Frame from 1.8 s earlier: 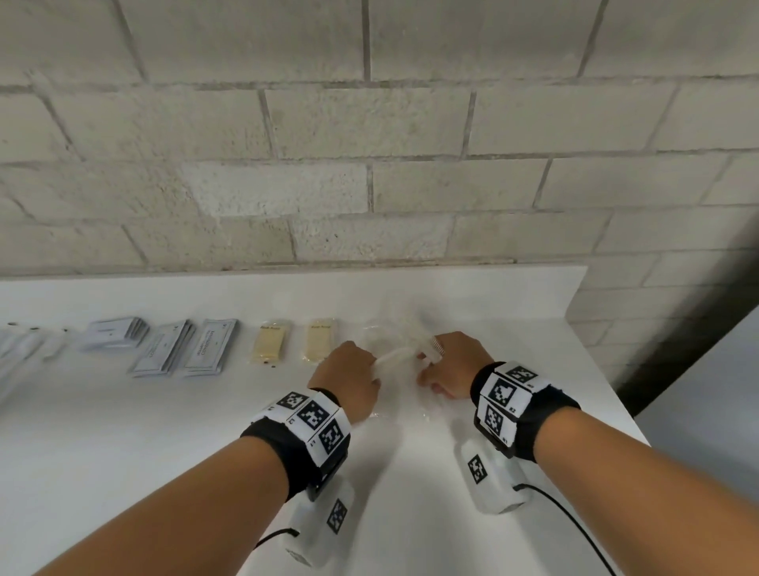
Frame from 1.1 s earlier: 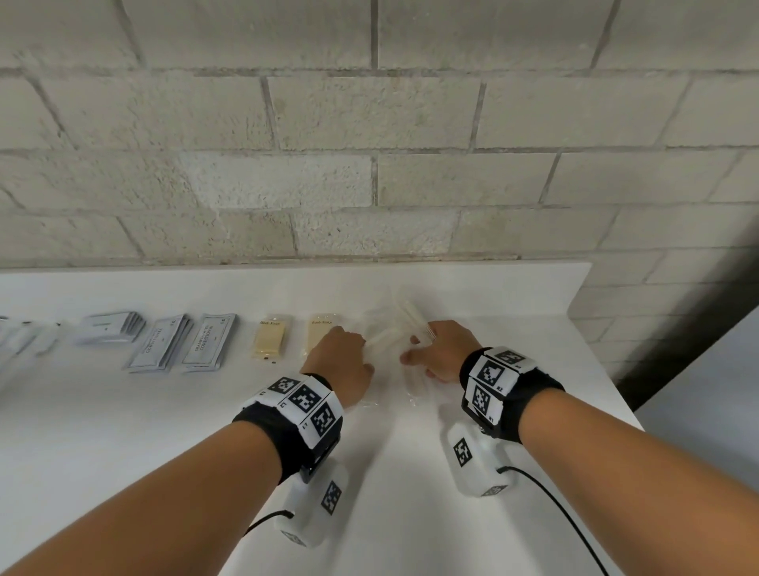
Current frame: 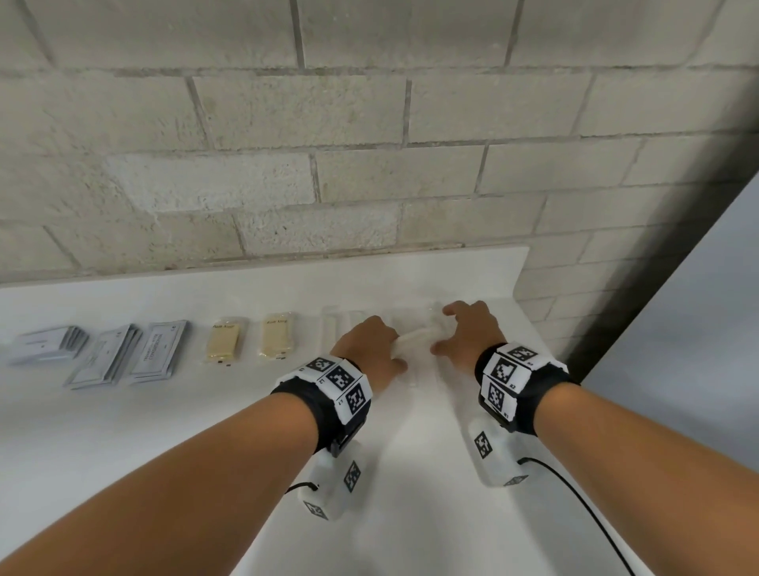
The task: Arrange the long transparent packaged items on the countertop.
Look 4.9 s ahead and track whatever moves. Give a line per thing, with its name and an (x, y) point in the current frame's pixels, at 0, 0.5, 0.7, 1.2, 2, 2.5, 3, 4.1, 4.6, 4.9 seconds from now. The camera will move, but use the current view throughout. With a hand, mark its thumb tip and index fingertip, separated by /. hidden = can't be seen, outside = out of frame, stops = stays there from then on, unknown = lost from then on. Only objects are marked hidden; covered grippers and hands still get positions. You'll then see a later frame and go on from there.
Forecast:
long transparent packet with pale comb: (410, 338) (406, 343) (402, 341) (403, 337) (340, 343) (335, 343) (357, 317) (480, 336) (469, 344) (470, 343)
long transparent packet with pale comb: (439, 333) (427, 344) (422, 343) (423, 344) hidden hidden hidden (452, 335) stops
left hand: (408, 359)/(396, 348) (398, 358)/(383, 356) (394, 358)/(378, 362) (396, 355)/(382, 353) (320, 364)/(314, 366) (321, 362)/(312, 359) (354, 335)/(332, 314) (448, 321)/(434, 314) (461, 355)/(457, 342) (471, 356)/(464, 334)
right hand: (435, 343)/(447, 311) (433, 349)/(427, 359) (428, 347)/(422, 352) (426, 340)/(418, 344) (358, 366)/(353, 343) (342, 372)/(339, 348) (360, 324)/(358, 327) (485, 322)/(480, 321) (490, 348)/(474, 356) (480, 352)/(473, 336)

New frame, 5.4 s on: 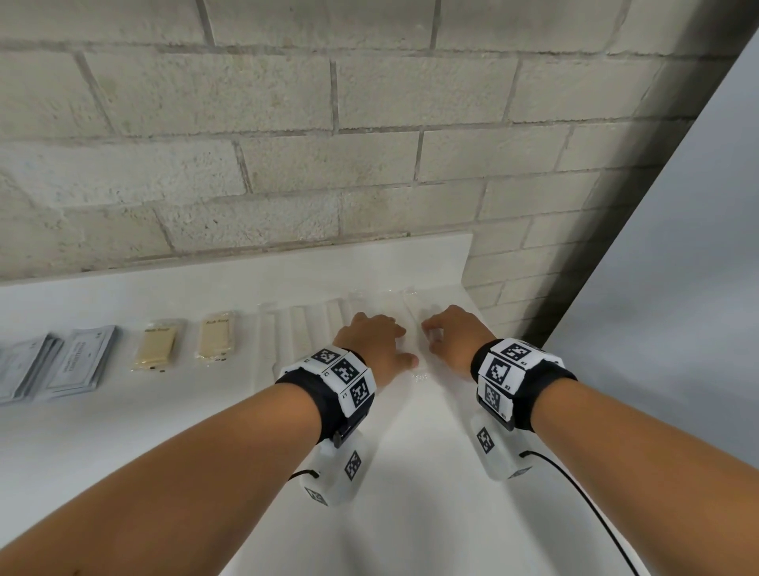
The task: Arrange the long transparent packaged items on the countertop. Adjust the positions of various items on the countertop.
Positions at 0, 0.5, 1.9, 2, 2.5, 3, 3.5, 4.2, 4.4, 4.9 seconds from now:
left hand: (420, 355)/(405, 325) (414, 353)/(402, 325) (345, 361)/(339, 347) (344, 362)/(337, 348) (344, 360)/(336, 348) (290, 351)/(292, 334) outside outside outside outside
right hand: (436, 339)/(424, 326) (425, 344)/(420, 324) (370, 359)/(361, 333) (371, 359)/(362, 335) (371, 357)/(362, 335) (310, 367)/(301, 352) outside/(9, 416) outside outside outside

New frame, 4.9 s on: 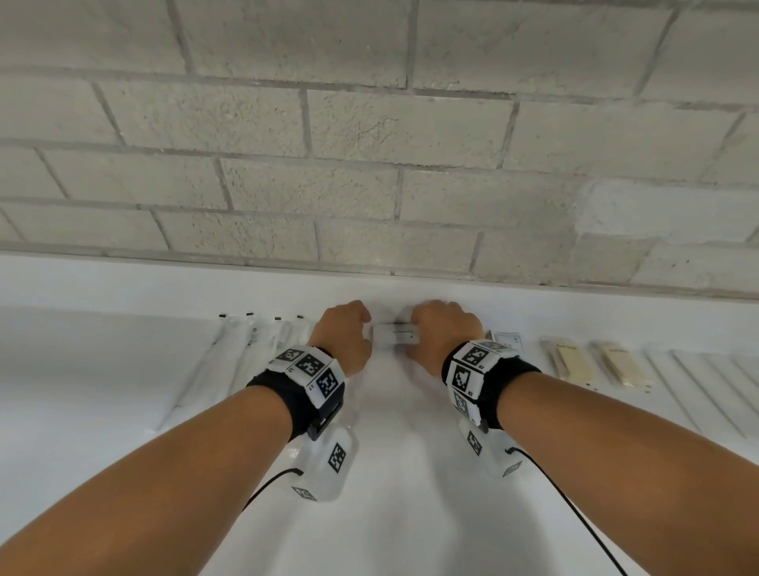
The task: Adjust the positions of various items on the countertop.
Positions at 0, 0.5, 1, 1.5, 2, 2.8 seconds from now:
stack of small grey-white sachets: (393, 334) (387, 335) (392, 335) (403, 336) stops
left hand: (364, 337)/(367, 315) (347, 347)/(359, 332) (358, 355)/(354, 336) (376, 337)/(368, 308) (393, 338)/(392, 321) (397, 337)/(388, 316)
right hand: (396, 345)/(402, 324) (407, 343)/(390, 337) (411, 341)/(392, 329) (417, 345)/(431, 321) (426, 327)/(418, 331) (419, 336)/(423, 333)

